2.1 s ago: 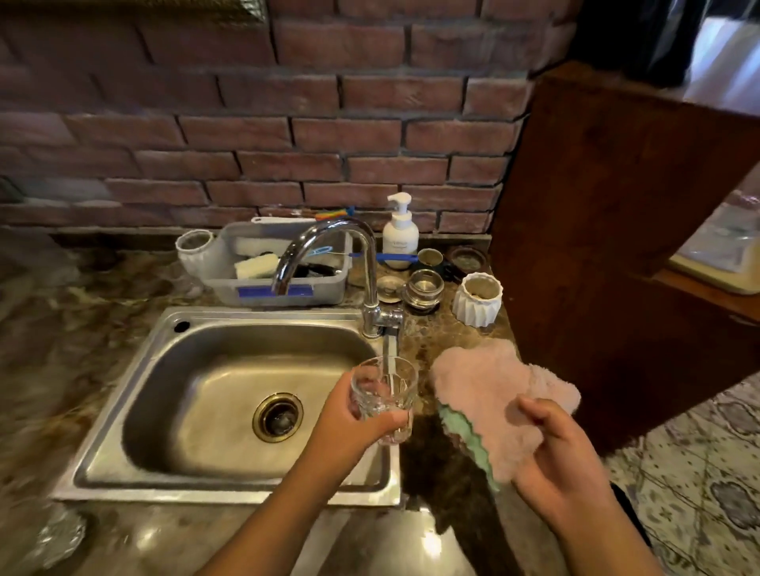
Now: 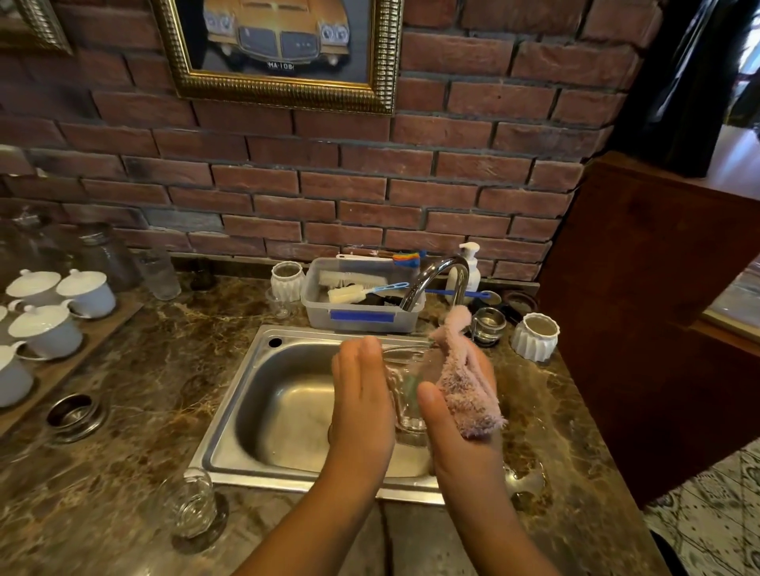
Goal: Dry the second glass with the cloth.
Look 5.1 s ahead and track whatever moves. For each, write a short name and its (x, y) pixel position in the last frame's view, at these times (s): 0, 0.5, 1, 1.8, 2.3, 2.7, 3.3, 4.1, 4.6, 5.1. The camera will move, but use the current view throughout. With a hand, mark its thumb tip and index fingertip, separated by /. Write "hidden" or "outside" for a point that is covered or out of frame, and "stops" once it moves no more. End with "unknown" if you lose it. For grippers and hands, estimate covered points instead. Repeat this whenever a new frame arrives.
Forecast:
clear drinking glass: (410, 390) (408, 404) (403, 407) (408, 399) (404, 375) (387, 381) (409, 389) (386, 384) (379, 414) (359, 433)
pink and green cloth: hidden hidden (455, 394) (464, 386) (451, 370) (427, 361) (453, 363) (427, 383) (485, 353) (394, 390)
left hand: (372, 328)/(399, 335) (399, 339)/(402, 341) (360, 336)/(398, 344) (423, 373)/(416, 346) (460, 372)/(417, 345) (415, 369)/(407, 344) (401, 357)/(414, 330) (425, 390)/(409, 370) (391, 409)/(389, 380) (344, 379)/(361, 393)

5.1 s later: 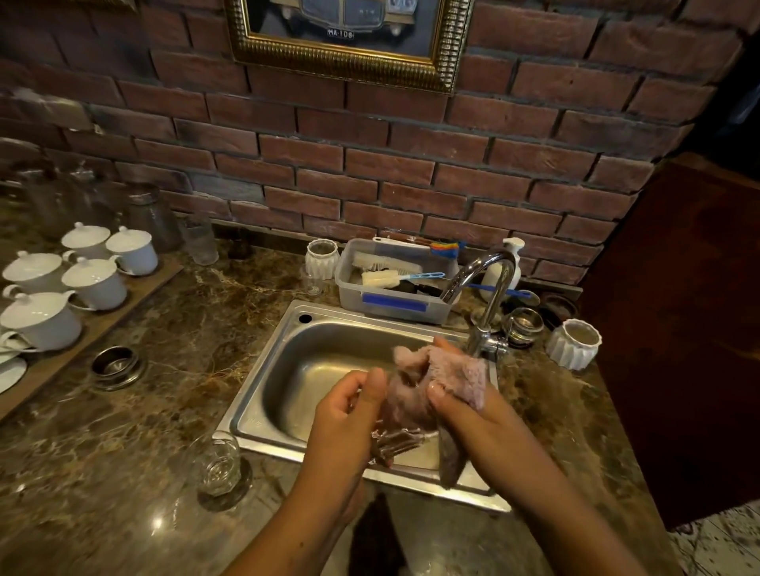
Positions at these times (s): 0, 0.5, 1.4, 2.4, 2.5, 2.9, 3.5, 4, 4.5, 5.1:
clear drinking glass: (399, 425) (417, 415) (408, 433) (398, 445) (391, 455) (407, 446) (394, 470) (365, 467) (317, 489) (283, 476)
pink and green cloth: (439, 386) (462, 400) (438, 437) (427, 453) (426, 461) (463, 435) (437, 435) (424, 469) (373, 482) (312, 475)
left hand: (389, 368)/(402, 384) (397, 375)/(418, 380) (398, 400)/(416, 410) (399, 403)/(426, 426) (398, 403)/(430, 432) (427, 454)/(417, 416) (415, 510)/(410, 448) (381, 474)/(372, 431) (328, 533)/(313, 457) (290, 522)/(285, 457)
right hand: (420, 379)/(411, 345) (424, 409)/(431, 354) (398, 454)/(433, 350) (399, 479)/(410, 375) (400, 485)/(399, 385) (442, 408)/(425, 386) (441, 399)/(421, 387) (400, 452)/(411, 407) (342, 510)/(345, 444) (276, 503)/(304, 434)

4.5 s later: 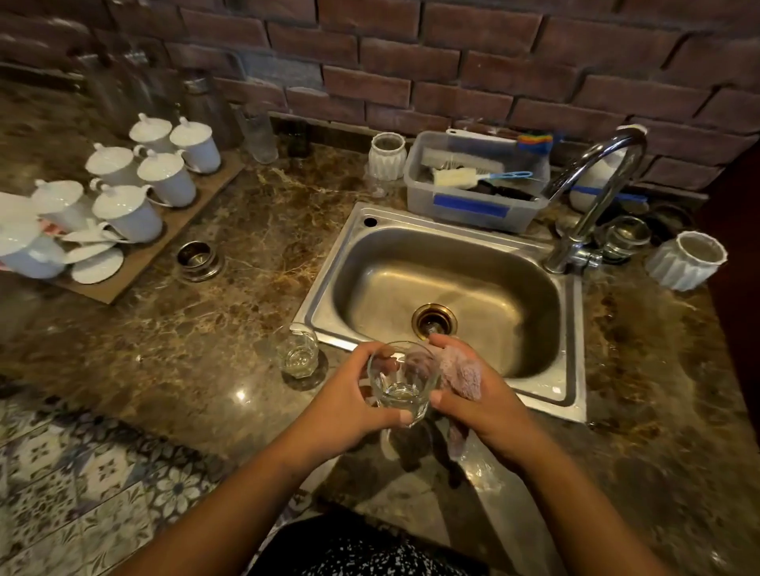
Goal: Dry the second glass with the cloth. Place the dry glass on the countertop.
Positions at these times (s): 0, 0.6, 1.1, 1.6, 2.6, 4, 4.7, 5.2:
clear drinking glass: (403, 380) (364, 368) stops
pink and green cloth: (460, 380) (355, 336) (360, 331) (448, 382) (583, 476) (544, 475) (413, 420) (413, 420)
left hand: (413, 420)/(395, 352) (368, 405)/(361, 350) (370, 396)/(362, 344) (373, 428)/(383, 428) (481, 444)/(491, 426) (477, 474)/(479, 422) (272, 420)/(280, 415) (298, 381)/(287, 332)
right hand: (428, 401)/(429, 342) (359, 388)/(381, 331) (368, 387)/(384, 328) (453, 414)/(453, 379) (530, 457)/(530, 439) (518, 491)/(531, 426) (352, 423)/(383, 393) (342, 396)/(379, 352)

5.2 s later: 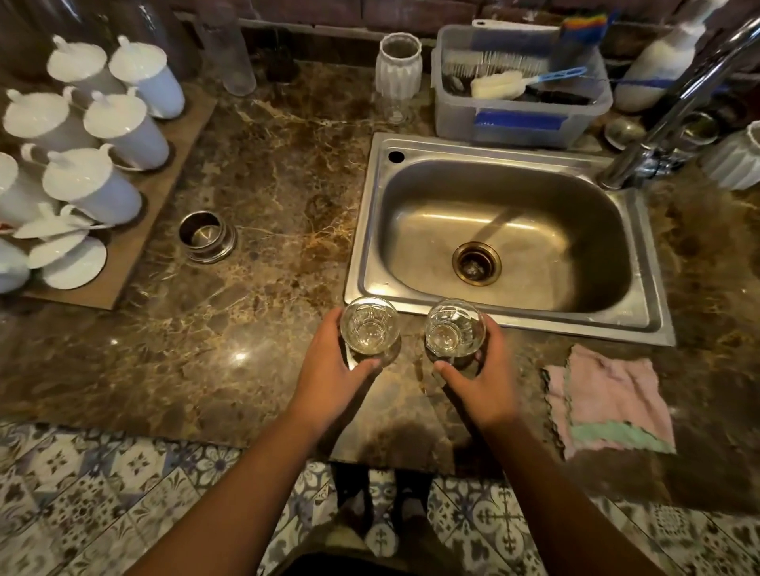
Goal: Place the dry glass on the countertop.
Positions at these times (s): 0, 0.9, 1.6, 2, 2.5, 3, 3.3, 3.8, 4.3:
clear drinking glass: (455, 333) (443, 332) (375, 340) (215, 370) (2, 414) outside outside outside outside
clear drinking glass: (369, 329) (385, 332) (291, 373) (108, 439) outside outside outside outside outside
left hand: (381, 362)/(350, 308) (396, 350)/(400, 293) (308, 383)/(294, 331) (136, 450)/(116, 396) outside outside outside outside outside
right hand: (434, 370)/(468, 315) (436, 355)/(425, 294) (365, 371)/(345, 307) (205, 410)/(181, 348) outside outside outside outside outside

